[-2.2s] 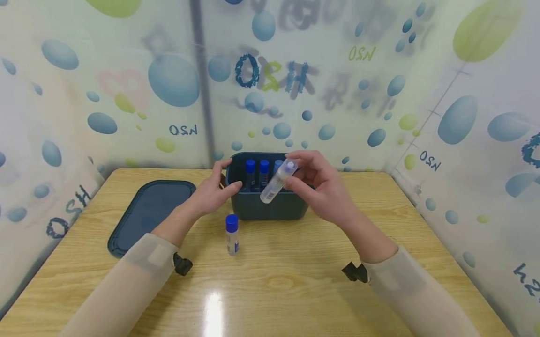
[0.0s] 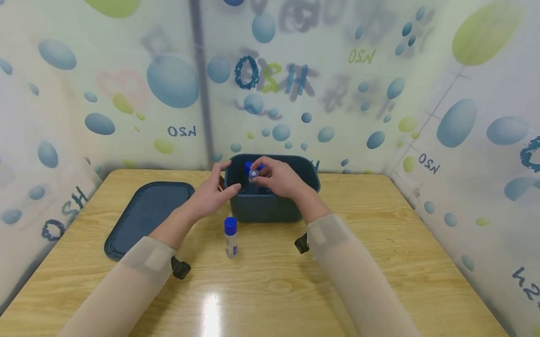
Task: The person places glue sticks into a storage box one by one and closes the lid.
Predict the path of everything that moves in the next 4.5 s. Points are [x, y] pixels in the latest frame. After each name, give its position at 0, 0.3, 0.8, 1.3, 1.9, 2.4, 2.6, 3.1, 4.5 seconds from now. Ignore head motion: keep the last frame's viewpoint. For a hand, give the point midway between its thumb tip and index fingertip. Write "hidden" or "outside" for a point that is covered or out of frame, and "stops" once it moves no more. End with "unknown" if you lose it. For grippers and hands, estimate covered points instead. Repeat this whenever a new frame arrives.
glue stick with blue cap: [231, 238] [231, 238] [231, 238] [231, 238] [231, 238] [231, 238] [231, 238] [231, 238] [246, 221]
right hand: [247, 176] [246, 177] [245, 178] [247, 174] [251, 164] [249, 178] [245, 192] [228, 222] [242, 213]

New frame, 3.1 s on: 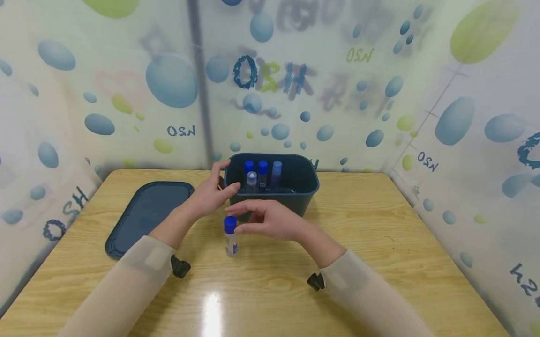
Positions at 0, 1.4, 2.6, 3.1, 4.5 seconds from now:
glue stick with blue cap: [231, 237] [245, 220] [287, 170] [283, 177] [267, 180]
right hand: [228, 221] [241, 212] [289, 161] [280, 166] [262, 176]

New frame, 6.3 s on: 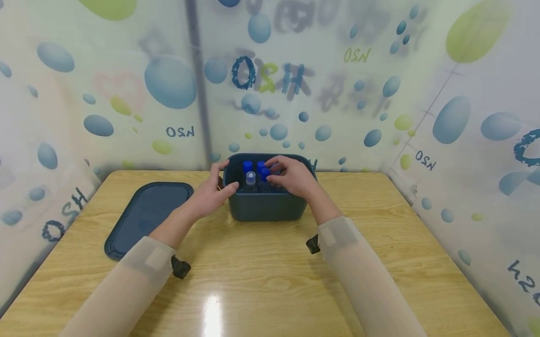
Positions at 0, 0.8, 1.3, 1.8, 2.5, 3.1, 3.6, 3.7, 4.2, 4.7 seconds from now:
left hand: [228, 171] [228, 172] [228, 172] [228, 172] [225, 170] [191, 188] [141, 203] [130, 207] [111, 227] [111, 227]
right hand: [261, 173] [275, 153] [304, 168] [307, 178] stops

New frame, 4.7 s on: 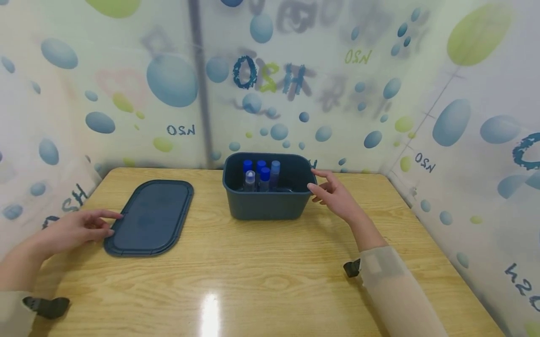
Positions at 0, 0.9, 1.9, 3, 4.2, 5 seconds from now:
dark blue box lid: [151, 217] [149, 217] [152, 209] [176, 182] [234, 130] [274, 143]
left hand: [111, 224] [106, 218] [114, 206] [138, 175] [203, 120] [245, 135]
right hand: [306, 178] [306, 177] [307, 177] [307, 177] [307, 173] [307, 140]

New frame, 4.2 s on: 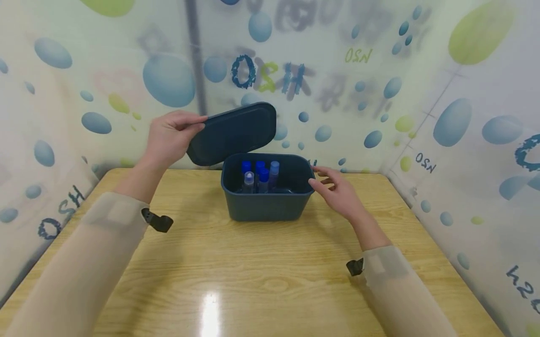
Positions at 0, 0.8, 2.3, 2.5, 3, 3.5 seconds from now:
dark blue box lid: [232, 133] [272, 145] [270, 171] stops
left hand: [201, 121] [243, 136] [236, 192] [235, 193] [234, 192] [228, 170]
right hand: [307, 174] [307, 140] [304, 191] [303, 193] [303, 193] [301, 177]

